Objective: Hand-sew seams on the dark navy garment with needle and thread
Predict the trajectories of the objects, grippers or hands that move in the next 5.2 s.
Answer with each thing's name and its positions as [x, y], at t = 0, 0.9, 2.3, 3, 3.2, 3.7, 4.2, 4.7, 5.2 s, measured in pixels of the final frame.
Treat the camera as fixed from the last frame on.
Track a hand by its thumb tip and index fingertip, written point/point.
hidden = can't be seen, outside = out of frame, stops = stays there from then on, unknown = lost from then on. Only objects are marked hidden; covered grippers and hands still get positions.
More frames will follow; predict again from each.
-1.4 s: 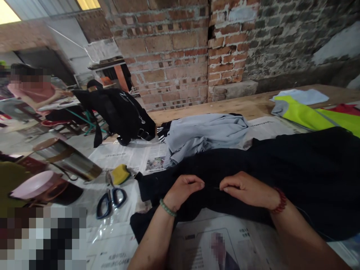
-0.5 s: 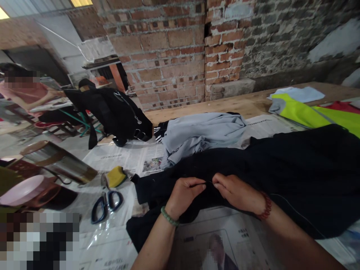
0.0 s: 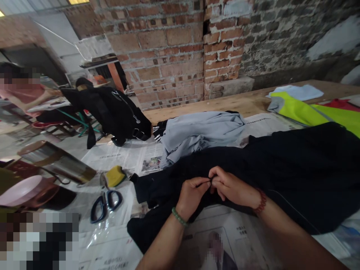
dark navy garment: [255, 168] [256, 171] [250, 183] [250, 185] [249, 185] [249, 185] [250, 179] stops
sewing needle with thread: [211, 181] [211, 182] [224, 150] [243, 111] [245, 106] [231, 121] [209, 180] stops
left hand: [210, 183]/[214, 183] [209, 181]/[211, 180] [207, 190]/[207, 184] [206, 189]/[204, 187] [206, 189]/[204, 186] [206, 189]/[206, 184] [206, 189]/[208, 183] [206, 188]/[206, 185] [207, 188]/[206, 185]
right hand: [215, 183]/[210, 180] [213, 176]/[212, 178] [228, 144]/[227, 141] [248, 103]/[250, 102] [248, 99]/[249, 98] [231, 118]/[229, 117] [215, 179]/[209, 183] [215, 181]/[211, 183] [214, 184]/[212, 187]

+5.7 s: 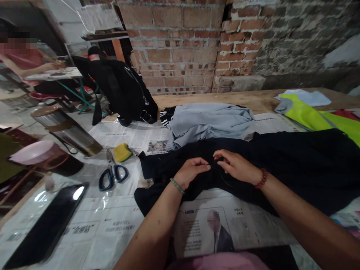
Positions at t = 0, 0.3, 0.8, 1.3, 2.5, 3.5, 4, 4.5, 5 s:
sewing needle with thread: [214, 158] [215, 168] [212, 166] [217, 161] [215, 119] [222, 114] [215, 178] [213, 175] [213, 174]
right hand: [219, 164]/[213, 159] [220, 171]/[215, 165] [215, 169]/[212, 169] [224, 155]/[225, 156] [219, 123]/[211, 122] [226, 115]/[220, 112] [221, 184]/[215, 184] [218, 182]/[212, 184] [216, 177]/[216, 185]

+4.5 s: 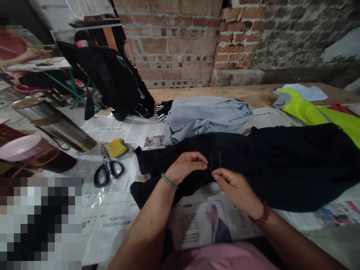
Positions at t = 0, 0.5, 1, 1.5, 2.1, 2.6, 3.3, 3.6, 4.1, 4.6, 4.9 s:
sewing needle with thread: [210, 170] [211, 169] [223, 148] [209, 153] [222, 168] [237, 185] [208, 166] [207, 167] [209, 162] [207, 166] [211, 158]
left hand: [209, 167]/[208, 164] [209, 166]/[211, 165] [204, 165]/[211, 166] [198, 171]/[199, 163] [199, 171]/[200, 170] [202, 174]/[203, 169] [202, 173]/[208, 171] [203, 172]/[209, 170] [206, 172]/[207, 172] stops
right hand: [216, 177]/[210, 178] [214, 172]/[213, 179] [228, 153]/[221, 147] [213, 156]/[206, 153] [236, 168]/[231, 167] [248, 197]/[235, 183] [212, 168]/[206, 168] [208, 167]/[206, 168] [210, 159]/[210, 163] [208, 162]/[209, 163] [212, 155]/[212, 159]

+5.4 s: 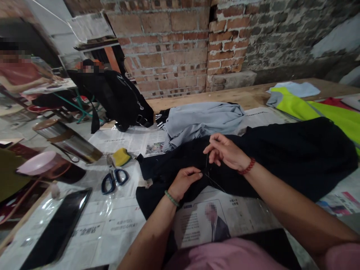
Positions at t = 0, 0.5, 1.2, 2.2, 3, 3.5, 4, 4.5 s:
sewing needle with thread: [210, 140] [205, 114] [207, 93] [203, 170] [199, 168] [198, 176] stops
right hand: [211, 141]/[211, 142] [206, 119]/[207, 118] [208, 96]/[208, 96] [208, 170]/[203, 174] [205, 168]/[196, 168] [202, 181]/[199, 176] [201, 178]/[198, 178] [201, 178]/[201, 178]

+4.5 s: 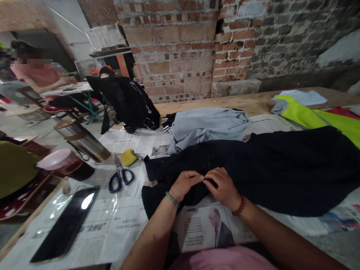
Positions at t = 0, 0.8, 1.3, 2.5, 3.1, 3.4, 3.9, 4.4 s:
dark navy garment: [253, 164] [253, 164] [253, 164] [254, 167] [252, 167] [254, 165] [262, 165] [257, 164]
sewing needle with thread: [204, 178] [207, 171] [205, 176] [205, 115] [204, 120] [206, 160] [220, 149] [219, 151]
left hand: [205, 177]/[205, 180] [207, 182]/[206, 181] [207, 182]/[206, 182] [206, 183]/[206, 181] [206, 183]/[206, 182] [205, 182]/[206, 180] [203, 192]/[202, 189] [164, 176]/[167, 174]
right hand: [206, 180]/[206, 181] [213, 174]/[210, 176] [211, 177]/[208, 178] [203, 119]/[204, 119] [205, 124]/[205, 126] [208, 163]/[206, 166] [221, 153]/[219, 157] [221, 154]/[218, 158]

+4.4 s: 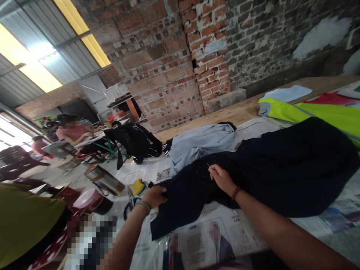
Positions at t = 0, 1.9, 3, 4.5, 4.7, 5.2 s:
dark navy garment: [246, 172] [236, 175] [235, 175] [230, 177] stops
sewing needle with thread: [209, 167] [229, 190] [205, 193] [203, 186] stops
left hand: [167, 199]/[168, 196] [199, 192]/[202, 193] [199, 190]/[203, 189] [200, 192]/[206, 191] stops
right hand: [211, 170]/[209, 173] [233, 181]/[234, 185] [208, 197]/[209, 203] [205, 188]/[208, 193] [203, 186]/[203, 188] [202, 187]/[203, 188]

